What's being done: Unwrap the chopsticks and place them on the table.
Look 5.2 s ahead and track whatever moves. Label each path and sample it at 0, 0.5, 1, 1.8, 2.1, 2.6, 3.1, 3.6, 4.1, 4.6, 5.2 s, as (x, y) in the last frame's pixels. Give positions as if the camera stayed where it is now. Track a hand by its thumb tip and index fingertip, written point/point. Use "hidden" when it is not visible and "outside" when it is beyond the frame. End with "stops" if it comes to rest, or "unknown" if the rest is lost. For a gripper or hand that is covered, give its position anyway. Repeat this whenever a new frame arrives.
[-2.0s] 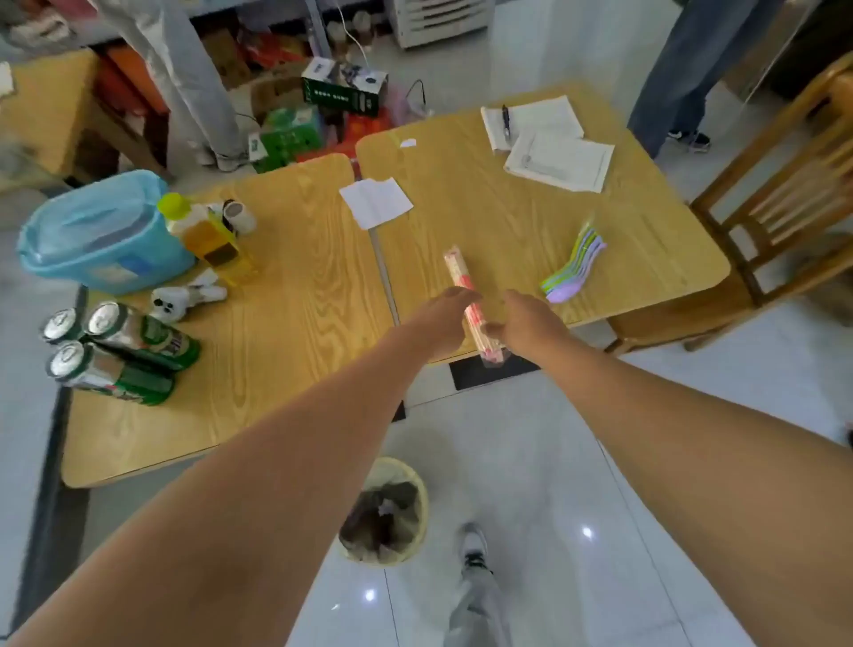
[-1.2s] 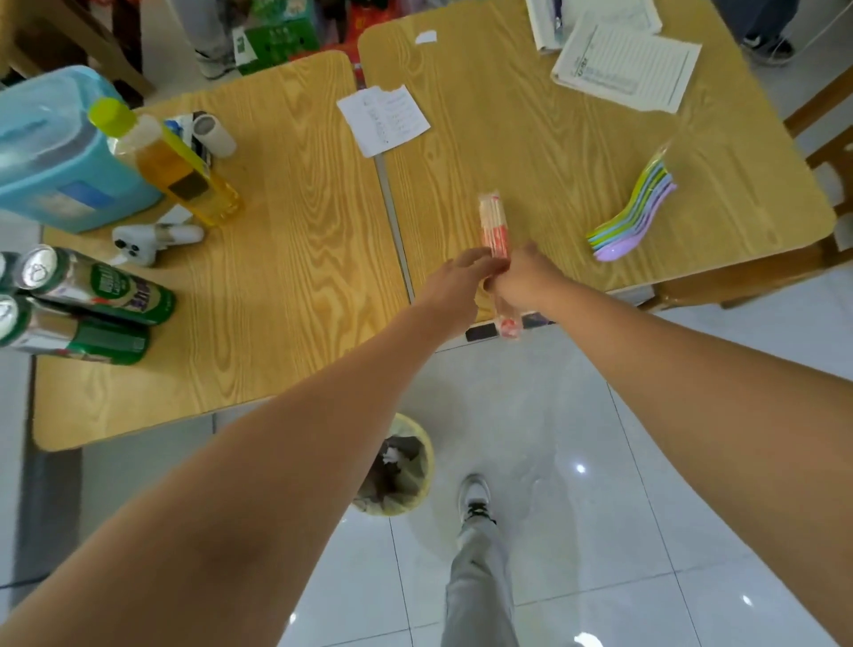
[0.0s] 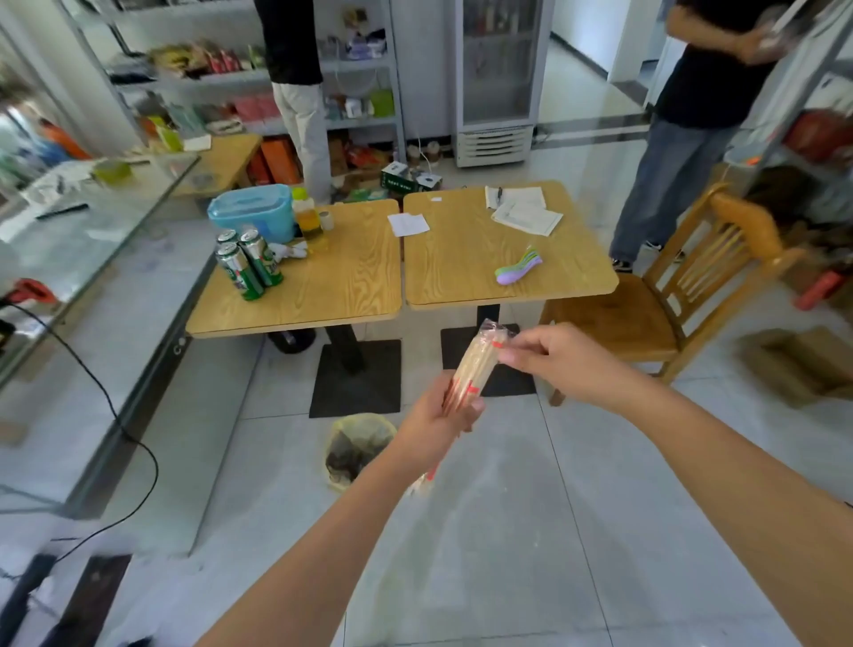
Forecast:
bundle of wooden chopsticks in red-printed sleeves: (460, 394) (401, 419) (374, 413) (390, 439) (418, 448) (303, 382) (267, 329) (367, 397) (336, 350) (341, 349) (309, 361)
clear plastic wrap: (490, 335) (442, 322) (425, 308) (398, 317) (414, 309) (426, 294) (376, 320) (366, 282) (461, 258) (391, 378) (404, 316)
left hand: (487, 397)/(473, 377) (416, 386)/(436, 387) (395, 395)/(416, 397) (423, 440)/(422, 418) (437, 470)/(436, 434) (360, 398)/(339, 389) (267, 296)/(287, 295) (380, 411)/(389, 376) (339, 371)/(371, 350) (338, 338)/(355, 352) (309, 340)/(350, 364)
right hand: (497, 349)/(494, 361) (455, 311)/(456, 343) (442, 268)/(447, 304) (362, 233)/(370, 275) (372, 199)/(377, 230) (458, 272)/(462, 288) (411, 323)/(463, 371) (319, 155)/(326, 210) (481, 264)/(478, 269) (391, 392)/(409, 419) (447, 307)/(456, 324)

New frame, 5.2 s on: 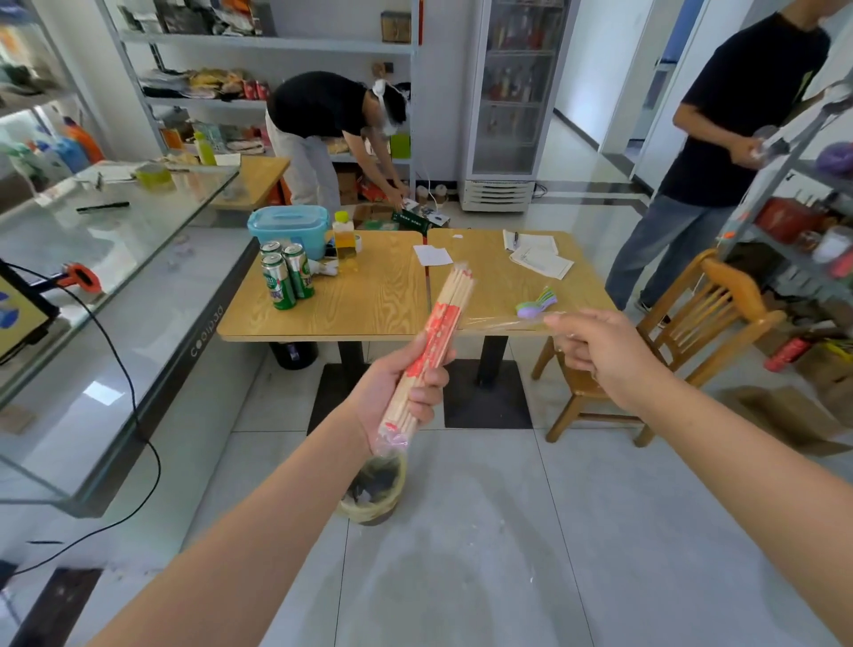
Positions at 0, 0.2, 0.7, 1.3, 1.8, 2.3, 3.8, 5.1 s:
bundle of wooden chopsticks in red-printed sleeves: (429, 354) (401, 346) (419, 361) (422, 404) (416, 380) (484, 443) (416, 387) (418, 379)
clear plastic wrap: (507, 324) (497, 307) (505, 310) (534, 306) (527, 317) (520, 346) (503, 346) (477, 381)
left hand: (426, 336)/(457, 361) (402, 326)/(434, 342) (413, 357)/(440, 358) (436, 378)/(444, 398) (404, 380)/(431, 390) (476, 466)/(490, 429) (410, 381)/(433, 390) (423, 383)/(437, 382)
right hand: (543, 320)/(544, 336) (559, 299)/(570, 329) (581, 280)/(581, 312) (608, 248)/(607, 263) (626, 258)/(629, 278) (557, 275)/(537, 296) (534, 347)/(578, 361) (506, 376)/(546, 384)

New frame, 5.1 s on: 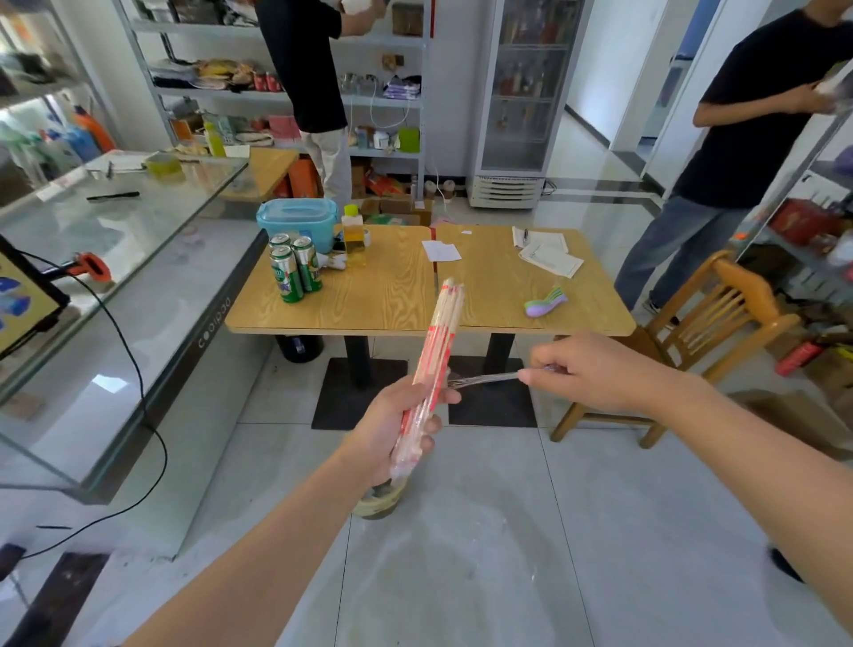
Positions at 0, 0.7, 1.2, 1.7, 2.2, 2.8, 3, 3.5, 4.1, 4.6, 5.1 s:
bundle of wooden chopsticks in red-printed sleeves: (429, 376) (412, 376) (401, 356) (409, 380) (372, 375) (405, 352) (408, 362) (377, 337) (383, 343) (465, 358) (469, 318)
clear plastic wrap: (489, 379) (505, 327) (456, 403) (485, 388) (470, 360) (487, 421) (506, 368) (445, 456) (522, 383) (513, 365) (508, 357)
left hand: (435, 380)/(448, 379) (421, 364)/(423, 365) (407, 343)/(422, 338) (409, 352)/(413, 358) (377, 333)/(380, 350) (393, 303)/(390, 330) (405, 312)/(396, 341) (366, 291)/(367, 317) (387, 297)/(385, 321) (489, 325)/(479, 332) (487, 302)/(479, 309)
right hand: (519, 375)/(560, 384) (557, 296)/(541, 319) (446, 420)/(447, 427) (507, 377)/(502, 402) (463, 338)/(455, 358) (474, 414)/(456, 423) (510, 359)/(488, 357) (457, 485)/(414, 463) (547, 374)/(508, 357) (497, 414)/(503, 431) (497, 347)/(509, 370)

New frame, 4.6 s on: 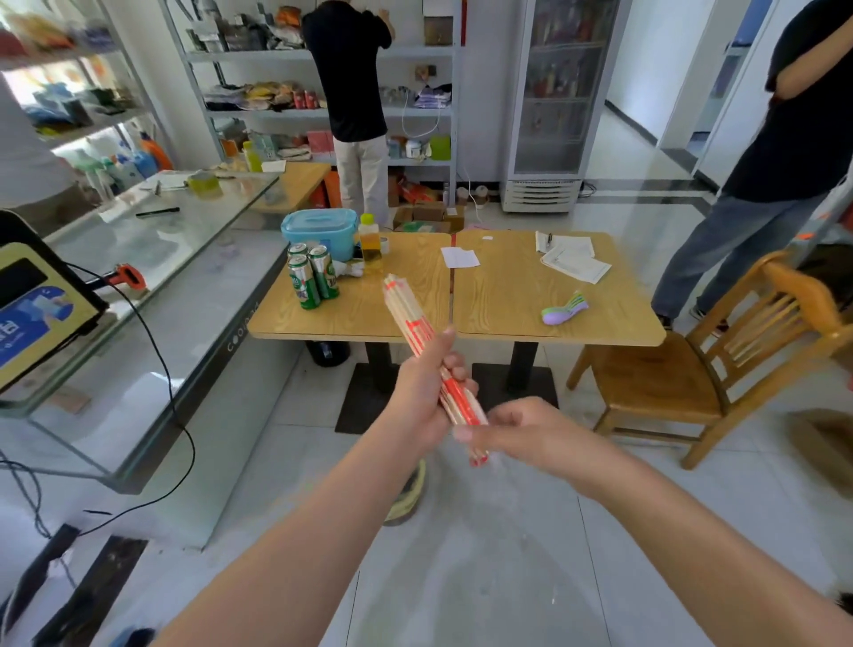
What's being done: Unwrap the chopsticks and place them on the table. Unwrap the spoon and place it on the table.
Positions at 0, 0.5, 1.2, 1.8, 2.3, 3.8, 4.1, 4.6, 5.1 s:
bundle of wooden chopsticks in red-printed sleeves: (435, 367) (462, 334) (470, 318) (474, 297) stops
clear plastic wrap: (483, 375) (499, 366) (495, 287) (496, 283) (487, 283) (426, 279) (410, 284) (383, 293) (356, 301)
left hand: (457, 333)/(452, 340) (481, 309)/(475, 317) (476, 294)/(466, 298) (481, 281)/(470, 280) (485, 285)/(486, 285) (417, 258)/(439, 251) (451, 267)/(473, 262) (377, 295)/(404, 298) (314, 275)/(331, 281)
right hand: (452, 427)/(466, 445) (485, 356)/(501, 380) (498, 278)/(492, 281) (503, 275)/(495, 274) (490, 277)/(479, 279) (453, 251)/(444, 236) (474, 222)/(482, 231) (384, 306)/(378, 302) (365, 298)/(364, 294)

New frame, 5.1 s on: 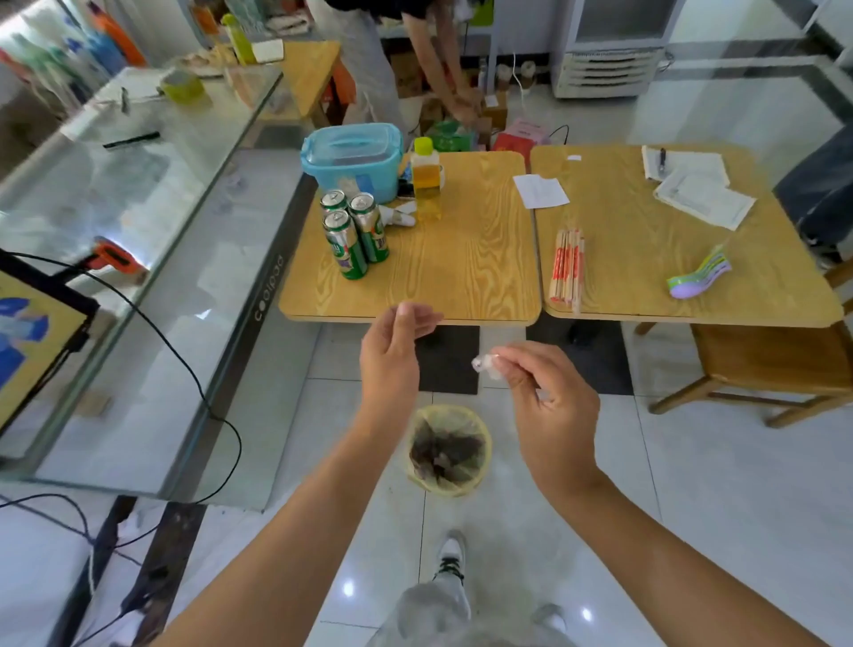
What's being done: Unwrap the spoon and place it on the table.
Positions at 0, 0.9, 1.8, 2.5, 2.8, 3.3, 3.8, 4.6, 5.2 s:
stack of colorful plastic spoons: (700, 273) (700, 273) (677, 247) (624, 334) (616, 427) (741, 613) (705, 593) (721, 567) outside
clear plastic wrap: hidden hidden (680, 247) (625, 334) (618, 429) (808, 564) outside outside (852, 614)
left hand: (402, 306)/(430, 314) (641, 266)/(654, 274) (635, 265)/(629, 267) (642, 312)/(669, 345) (646, 420)/(656, 436) (805, 617)/(800, 633) (751, 619)/(713, 605) (759, 560)/(783, 597) outside
right hand: (502, 359)/(499, 351) (695, 293)/(688, 302) (663, 259)/(665, 269) (618, 356)/(594, 362) (716, 430)/(700, 498) outside/(829, 568) outside outside outside

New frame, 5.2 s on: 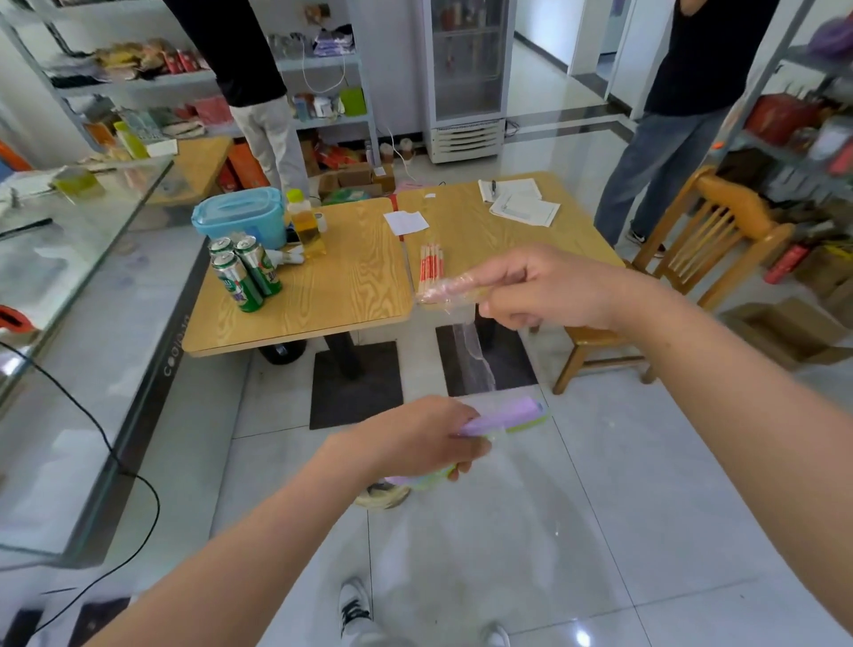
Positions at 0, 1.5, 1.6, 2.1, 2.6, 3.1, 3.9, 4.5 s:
stack of colorful plastic spoons: (473, 430) (427, 389) (433, 388) (407, 385) (412, 353) (428, 386) (415, 340) (421, 391)
clear plastic wrap: (467, 334) (468, 368) (468, 363) (447, 380) (413, 398) (473, 355) (459, 438) (477, 361)
left hand: (488, 437)/(464, 454) (434, 365)/(444, 361) (441, 368)/(451, 365) (401, 341)/(423, 359) (376, 318)/(395, 335) (411, 323)/(416, 345) (369, 301)/(389, 318) (406, 322)/(405, 351)
right hand: (480, 302)/(429, 292) (490, 329)/(485, 355) (455, 373)/(461, 354) (433, 383)/(448, 391) (406, 409)/(455, 443) (501, 332)/(522, 379) (433, 406)/(486, 445) (492, 353)/(461, 355)

